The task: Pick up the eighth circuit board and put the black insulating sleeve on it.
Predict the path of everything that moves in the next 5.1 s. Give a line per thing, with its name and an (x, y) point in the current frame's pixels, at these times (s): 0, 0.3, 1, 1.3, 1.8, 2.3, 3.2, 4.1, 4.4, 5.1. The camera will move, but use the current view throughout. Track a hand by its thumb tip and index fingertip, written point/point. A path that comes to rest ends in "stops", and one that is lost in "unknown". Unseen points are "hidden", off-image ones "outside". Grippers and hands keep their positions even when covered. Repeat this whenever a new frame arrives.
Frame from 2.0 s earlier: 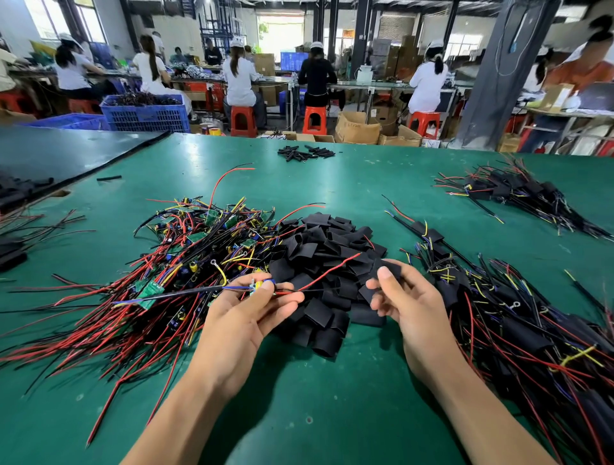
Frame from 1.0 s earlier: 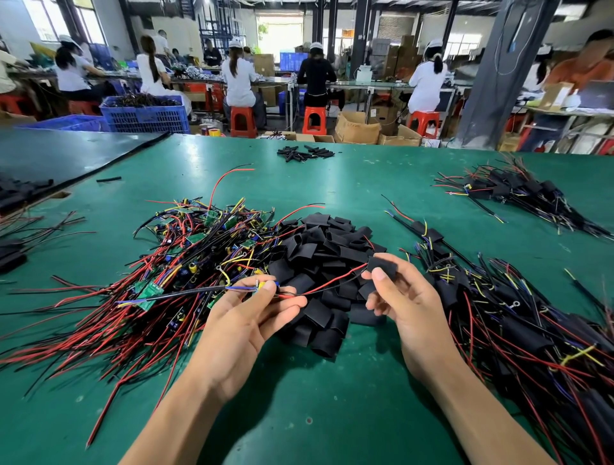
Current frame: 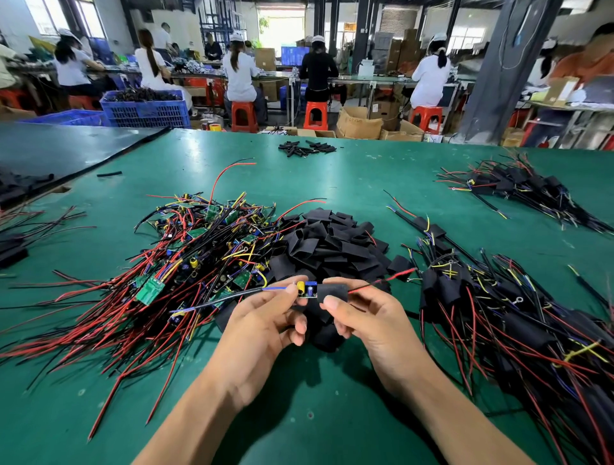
black insulating sleeve: (332, 293) (332, 291) (331, 292) (332, 291) (331, 292) (337, 289) (320, 297) (314, 298) (316, 297) (325, 291)
left hand: (298, 289)/(312, 285) (298, 289)/(302, 286) (301, 292)/(309, 297) (307, 298)/(308, 292) (306, 299)/(306, 293) (310, 300)/(317, 298) (303, 300)/(305, 294) (298, 292)/(303, 290) (300, 293)/(308, 288) (321, 313)/(316, 289)
right hand: (327, 305)/(321, 288) (326, 302)/(319, 286) (325, 299)/(317, 282) (337, 279)/(318, 272) (335, 287)/(321, 271) (330, 296)/(321, 296) (329, 290)/(319, 279) (314, 309)/(319, 296) (317, 308)/(318, 294) (323, 296)/(314, 291)

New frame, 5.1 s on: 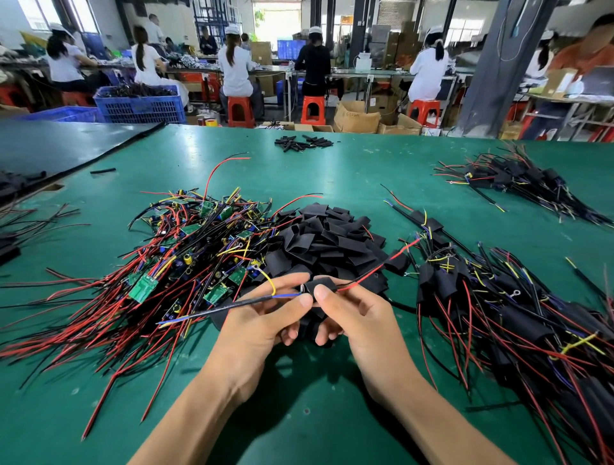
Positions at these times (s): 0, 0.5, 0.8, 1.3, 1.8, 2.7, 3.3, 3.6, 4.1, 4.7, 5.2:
left hand: (317, 308)/(312, 285) (315, 306)/(305, 296) (305, 299)/(303, 293) (308, 298)/(306, 290) (309, 295)/(307, 287) (307, 295)/(311, 281) (301, 296)/(301, 285) (318, 305)/(318, 289) (306, 293)/(317, 299) (304, 294)/(318, 296) (298, 293)/(301, 285)
right hand: (319, 292)/(310, 287) (332, 283)/(315, 292) (323, 281)/(321, 291) (324, 284)/(326, 290) (327, 287)/(323, 288) (341, 271)/(315, 275) (325, 283)/(320, 274) (323, 284)/(315, 280) (319, 291)/(313, 288) (320, 290)/(315, 287) (316, 296)/(319, 277)

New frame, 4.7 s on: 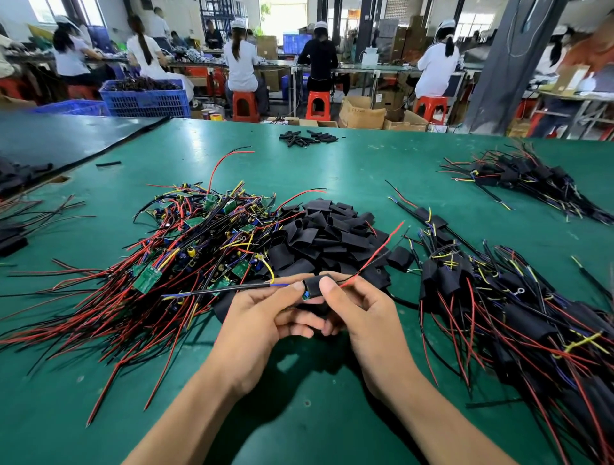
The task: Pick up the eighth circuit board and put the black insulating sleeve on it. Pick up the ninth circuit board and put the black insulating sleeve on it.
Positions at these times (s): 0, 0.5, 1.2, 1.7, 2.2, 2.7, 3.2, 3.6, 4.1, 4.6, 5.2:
small circuit board with wires: (311, 289) (311, 285) (420, 256) hidden hidden hidden hidden hidden hidden hidden hidden
black insulating sleeve: (316, 286) (316, 284) (421, 258) hidden hidden hidden hidden hidden hidden hidden hidden
small circuit board with wires: hidden hidden hidden (257, 260) (257, 260) (264, 254) (313, 282) (314, 282) (344, 273) (324, 288) (304, 295)
left hand: (306, 288)/(320, 290) (300, 287)/(303, 279) (287, 282)/(295, 282) (242, 280)/(228, 261) (245, 284)/(250, 287) (259, 268)/(257, 278) (340, 313)/(335, 318) (333, 299)/(329, 317) (321, 282)/(325, 286) (315, 287)/(319, 291) (297, 296)/(296, 299)
right hand: (322, 284)/(317, 281) (318, 290)/(321, 272) (426, 255)/(405, 270) (400, 262)/(392, 275) (377, 264)/(373, 280) (367, 268)/(362, 285) (320, 313)/(313, 268) (329, 291)/(318, 274) (356, 274)/(340, 266) (327, 286)/(317, 280) (302, 349)/(311, 350)

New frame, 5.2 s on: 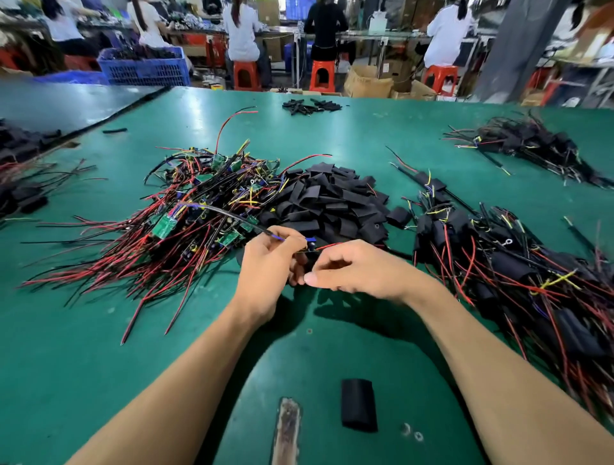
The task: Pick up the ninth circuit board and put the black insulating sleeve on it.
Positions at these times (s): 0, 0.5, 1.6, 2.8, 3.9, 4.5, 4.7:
small circuit board with wires: (307, 244) (307, 246) (302, 235) (277, 229) (288, 236) (286, 221) (307, 227)
black insulating sleeve: (359, 404) (360, 403) (362, 233) (384, 218) (372, 227) (368, 227) (364, 223)
left hand: (301, 243)/(300, 245) (305, 246)/(305, 246) (305, 230)/(305, 228) (277, 225)/(284, 219) (289, 231)/(297, 226) (284, 218)/(293, 211) (303, 224)/(313, 219)
right hand: (305, 285)/(313, 288) (358, 415)/(324, 387) (351, 235)/(360, 225) (394, 203)/(388, 216) (380, 206)/(380, 218) (371, 210)/(371, 215) (367, 214)/(366, 214)

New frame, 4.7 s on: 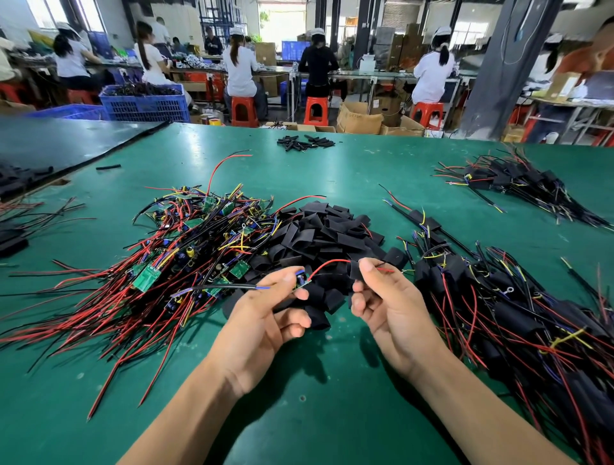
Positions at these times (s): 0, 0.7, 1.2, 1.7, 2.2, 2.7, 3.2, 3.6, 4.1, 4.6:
small circuit board with wires: (299, 278) (304, 280) (318, 282) (318, 284) (321, 288) (316, 287) (313, 292) (316, 292) stops
black insulating sleeve: (360, 268) (345, 270) (341, 277) (335, 281) (338, 281) (332, 283) (332, 286) (333, 288) (331, 289) (330, 285)
left hand: (295, 277)/(306, 270) (306, 280)/(306, 280) (316, 290)/(322, 290) (323, 296)/(325, 285) (327, 300)/(321, 291) (321, 298)/(318, 291) (317, 304)/(312, 288) (318, 304)/(310, 292) (322, 309)/(313, 300) (323, 307)/(315, 299)
right hand: (362, 267)/(361, 266) (355, 271)/(345, 267) (351, 273)/(347, 277) (347, 275)/(342, 289) (349, 272)/(338, 289) (339, 278)/(332, 293) (332, 284)/(318, 285) (342, 277)/(321, 273) (334, 280)/(319, 273) (342, 280)/(328, 286)

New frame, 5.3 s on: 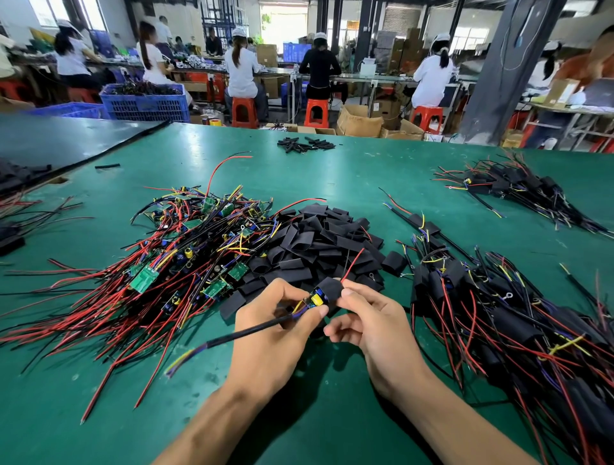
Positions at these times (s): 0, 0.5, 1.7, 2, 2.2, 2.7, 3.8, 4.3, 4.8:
black insulating sleeve: (329, 290) (326, 290) (331, 288) (341, 288) (344, 288) (340, 286) (334, 290) (327, 296) (341, 291)
left hand: (323, 309)/(312, 308) (319, 310)/(315, 301) (311, 291)/(308, 298) (296, 276)/(313, 301) (299, 279)/(306, 305) (311, 296)/(313, 302) (310, 295)/(313, 305) (304, 296)/(309, 300) (318, 302)/(318, 289)
right hand: (339, 295)/(333, 284) (333, 297)/(327, 296) (338, 280)/(317, 294) (348, 276)/(322, 289) (348, 279)/(325, 288) (348, 280)/(326, 275) (347, 275)/(316, 284) (338, 283)/(308, 297) (351, 273)/(329, 292)

